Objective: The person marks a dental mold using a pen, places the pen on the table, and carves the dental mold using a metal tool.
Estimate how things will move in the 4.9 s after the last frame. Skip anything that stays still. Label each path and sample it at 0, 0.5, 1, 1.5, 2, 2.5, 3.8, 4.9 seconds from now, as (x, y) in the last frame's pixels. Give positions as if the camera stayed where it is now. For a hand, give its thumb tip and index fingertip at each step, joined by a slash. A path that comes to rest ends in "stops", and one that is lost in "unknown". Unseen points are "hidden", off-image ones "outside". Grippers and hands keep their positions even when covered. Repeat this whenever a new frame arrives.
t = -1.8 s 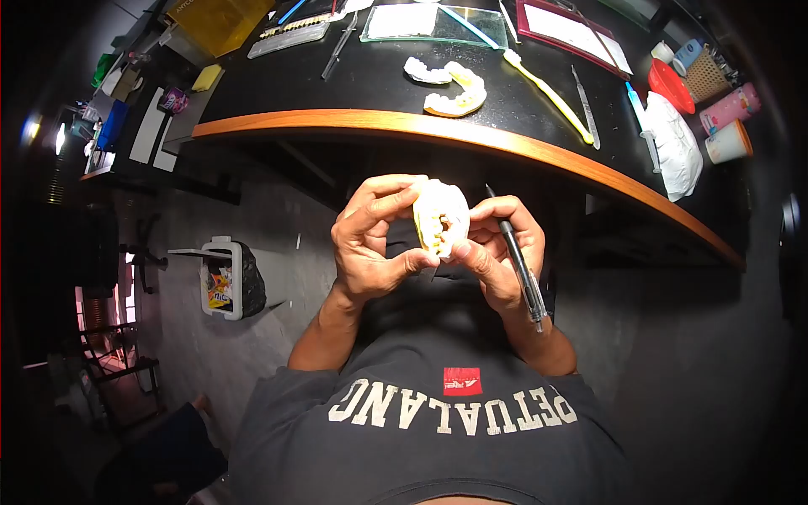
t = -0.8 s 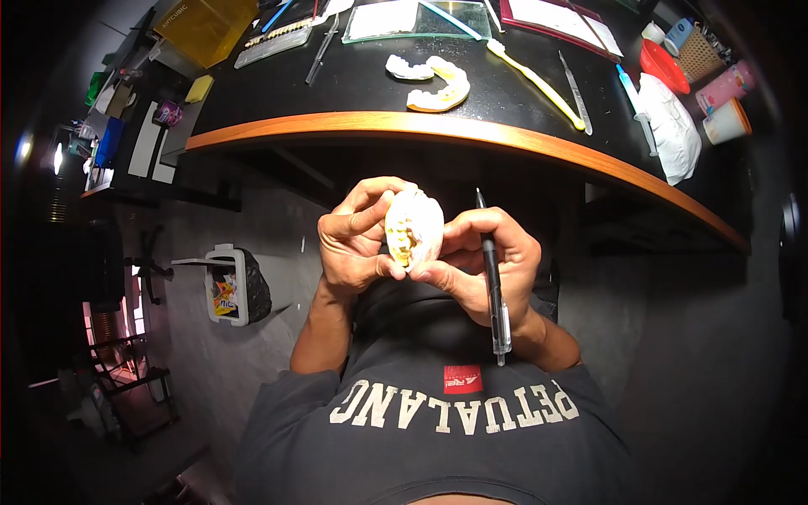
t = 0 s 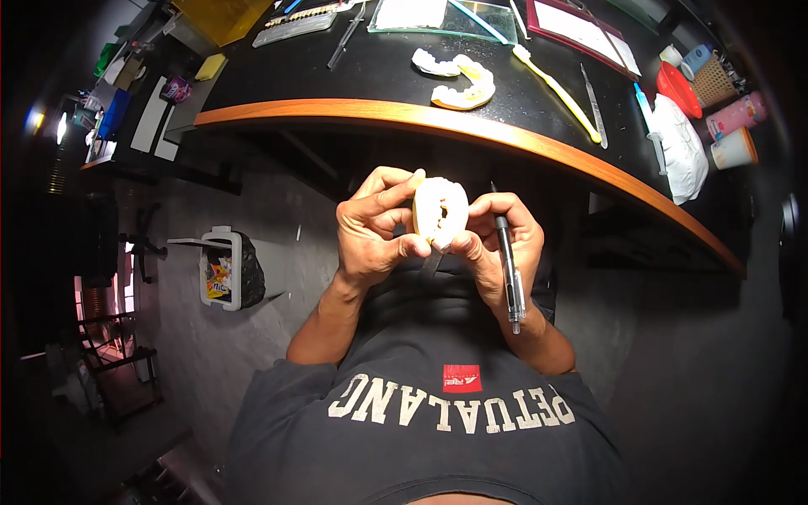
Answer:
black pen: (508, 261) (505, 262) (508, 272) (508, 280) (502, 277) (496, 279) (502, 271) (542, 258)
yellow and white full dental mold: (427, 211) (429, 210) (426, 210) (428, 214) (439, 201) (426, 200) (424, 213) (438, 229)
pinkish-white partial dental mold: (456, 215) (457, 215) (456, 215) (457, 221) (461, 207) (439, 218) (434, 233) (441, 252)
left hand: (426, 259)/(420, 174) (425, 254)/(426, 171) (425, 261)/(424, 179) (426, 264)/(426, 185) (438, 241)/(437, 167) (448, 230)/(439, 174) (457, 243)/(438, 188) (463, 268)/(459, 206)
right hand: (451, 238)/(469, 209) (445, 247)/(470, 194) (443, 253)/(465, 198) (441, 265)/(470, 209) (449, 242)/(473, 209) (453, 231)/(460, 217) (452, 239)/(463, 224) (543, 223)/(492, 204)

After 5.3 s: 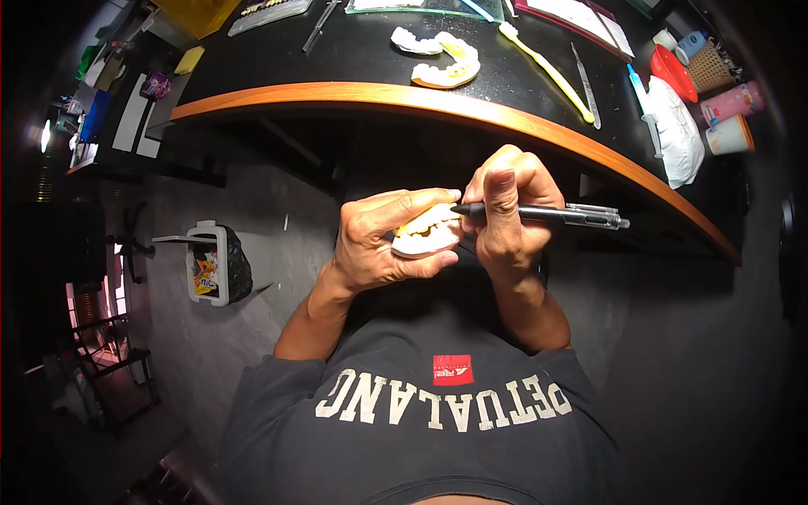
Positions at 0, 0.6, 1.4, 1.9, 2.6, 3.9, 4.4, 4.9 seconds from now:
black pen: (537, 213) (554, 231) (549, 222) (548, 219) (547, 216) (510, 242) (506, 250) (503, 248)
yellow and white full dental mold: (425, 220) (442, 230) (442, 235) (442, 236) (442, 234) (432, 228) stops
pinkish-white partial dental mold: (428, 242) (437, 255) (438, 258) (438, 259) (438, 259) (427, 250) stops
left hand: (454, 258)/(450, 196) (464, 257)/(462, 203) (462, 256)/(463, 206) (466, 257)/(465, 207) (466, 260)/(465, 208) (460, 257)/(452, 202) stops
right hand: (487, 172)/(487, 197) (524, 200)/(492, 221) (487, 180)/(478, 214) (484, 179)/(479, 214) (476, 176)/(478, 212) (465, 193)/(452, 226) (455, 201)/(447, 227) (442, 202)/(450, 228)

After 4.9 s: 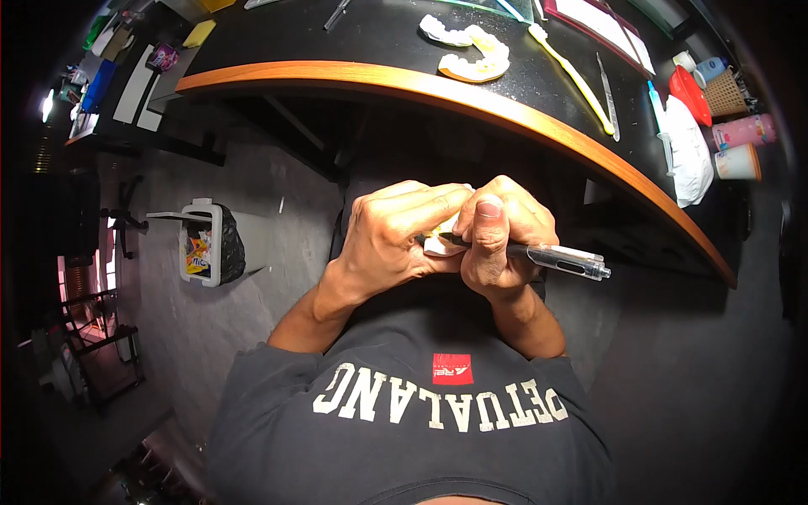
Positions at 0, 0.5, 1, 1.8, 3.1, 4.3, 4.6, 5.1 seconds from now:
black pen: (524, 251) (525, 251) (527, 249) (561, 240) (563, 230) (548, 236) (545, 247) (542, 253)
yellow and white full dental mold: (443, 227) (443, 229) (443, 229) (454, 211) (425, 198) (429, 201) (435, 206) (435, 207)
pinkish-white partial dental mold: (439, 247) (439, 248) (439, 249) (454, 237) (425, 225) (428, 232) stops
left hand: (470, 257)/(471, 197) (467, 259)/(470, 195) (468, 263)/(470, 195) (472, 239)/(476, 189) (450, 253)/(436, 166) (459, 250)/(447, 174) (463, 248)/(456, 180) (458, 244)/(458, 181)
right hand: (467, 199)/(470, 226) (464, 197)/(468, 226) (477, 195)/(467, 229) (582, 199)/(529, 228) (569, 198)/(552, 188) (506, 216)/(520, 190) (507, 229)/(505, 207) (497, 236)/(495, 220)

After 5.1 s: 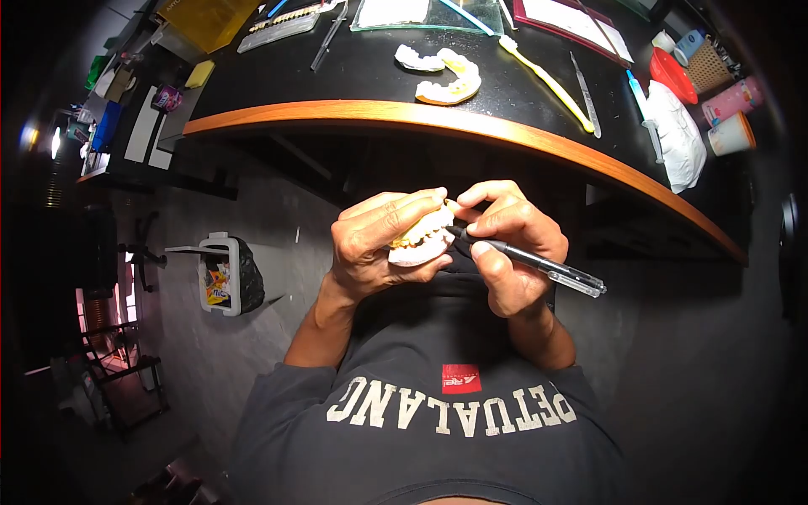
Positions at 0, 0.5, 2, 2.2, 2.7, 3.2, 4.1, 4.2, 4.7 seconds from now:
black pen: (524, 258) (521, 256) (481, 253) (477, 253) (489, 247) (580, 163) (593, 136) (584, 119) (415, 66)
yellow and white full dental mold: (423, 226) (421, 224) (425, 190) (426, 195) (432, 234) (421, 205) (417, 206) (418, 205) (406, 197)
pinkish-white partial dental mold: (420, 254) (419, 250) (412, 211) (408, 212) (425, 205) (525, 110) (533, 103) stops
bluish-white partial dental mold: (418, 61) (418, 61) (418, 61) (418, 61) (418, 61) (418, 61) (418, 61) (418, 61) (427, 101)
left hand: (449, 258)/(441, 200) (442, 253)/(437, 197) (437, 215)/(433, 174) (436, 216)/(434, 182) (426, 217)/(448, 187) (423, 221)/(434, 173) (421, 221)/(429, 175) (421, 217)/(431, 178) (414, 210)/(418, 171)
right hand: (480, 247)/(476, 232) (476, 249)/(473, 237) (433, 233)/(446, 211) (430, 233)/(443, 210) (445, 221)/(456, 202) (540, 116)/(559, 109) (577, 86)/(567, 82) (553, 64)/(543, 60) (420, 50)/(409, 43)

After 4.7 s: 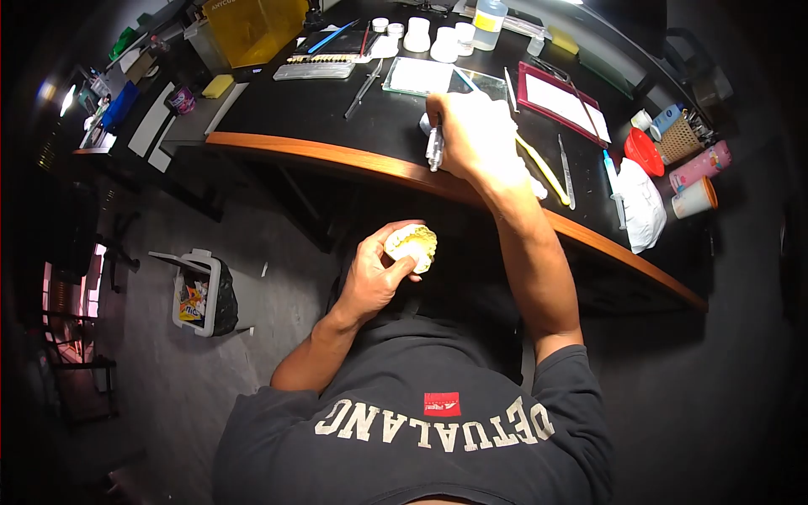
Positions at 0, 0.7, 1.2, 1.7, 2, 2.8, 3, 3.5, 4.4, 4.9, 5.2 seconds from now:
black pen: (437, 136) (494, 276) (501, 279) (501, 281) (500, 279) (496, 281) (494, 287) stops
yellow and white full dental mold: (412, 246) (416, 234) (436, 244) (434, 245) (433, 246) (432, 247) (431, 245) (431, 248) (427, 251) stops
bluish-white partial dental mold: (442, 168) (448, 232) (455, 249) (453, 249) (451, 251) (450, 252) (447, 255) (439, 264) (436, 268) stops
left hand: (418, 258)/(423, 225) (403, 248)/(411, 203) (446, 280)/(433, 219) (443, 284)/(433, 221) (442, 284)/(432, 219) (443, 286)/(432, 219) (446, 289)/(434, 220) (443, 276)/(440, 228) (446, 283)/(439, 229) stops
right hand: (444, 124)/(436, 116) (453, 246)/(473, 241) (470, 260)/(484, 255) (467, 260)/(481, 257) (467, 263)/(480, 258) (462, 265)/(475, 259) (454, 271)/(471, 265) (451, 273)/(470, 263) (448, 277)/(468, 265) stops

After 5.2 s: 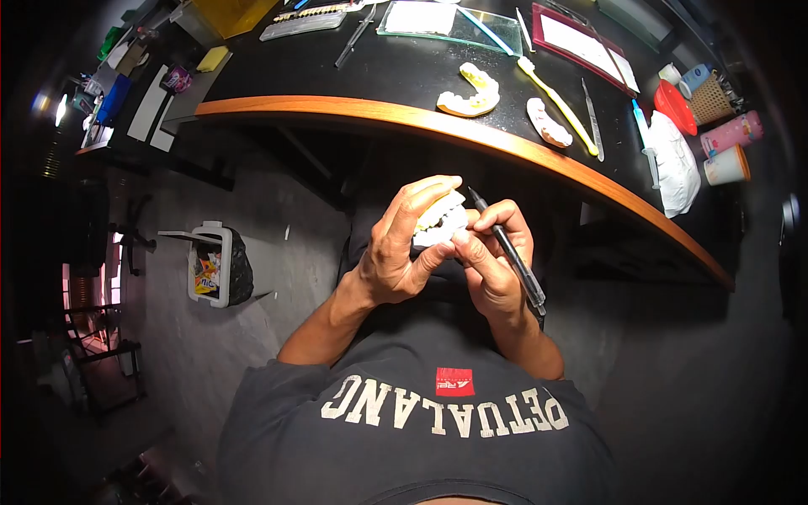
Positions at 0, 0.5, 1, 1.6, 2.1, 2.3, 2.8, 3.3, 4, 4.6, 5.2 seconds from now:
black pen: (509, 250) (504, 251) (508, 253) (536, 256) (541, 247) (553, 244) (526, 279) (526, 279) (526, 278) (524, 279) (565, 253)
yellow and white full dental mold: (437, 210) (432, 212) (436, 215) (439, 217) (454, 231) (456, 231) (462, 242) (465, 247) (465, 248) (465, 247) (460, 242)
bluish-white partial dental mold: (444, 229) (441, 230) (442, 233) (444, 236) (458, 250) (459, 251) (448, 262) (450, 268) (450, 269) (449, 268) (460, 262)
left hand: (456, 249)/(447, 184) (454, 253)/(445, 186) (447, 248)/(444, 188) (458, 252)/(450, 191) (467, 269)/(469, 212) (470, 270)/(472, 211) (456, 275)/(475, 223) (451, 278)/(479, 225) (451, 278)/(482, 225) (451, 278)/(480, 225) (470, 282)/(480, 226)
right hand: (461, 240)/(482, 225) (456, 241)/(477, 226) (458, 242)/(479, 227) (539, 226)/(521, 210) (502, 225)/(520, 215) (515, 232)/(526, 223) (477, 271)/(482, 264) (479, 271)/(483, 264) (478, 272)/(487, 265) (478, 269)/(485, 264) (521, 251)/(521, 239)

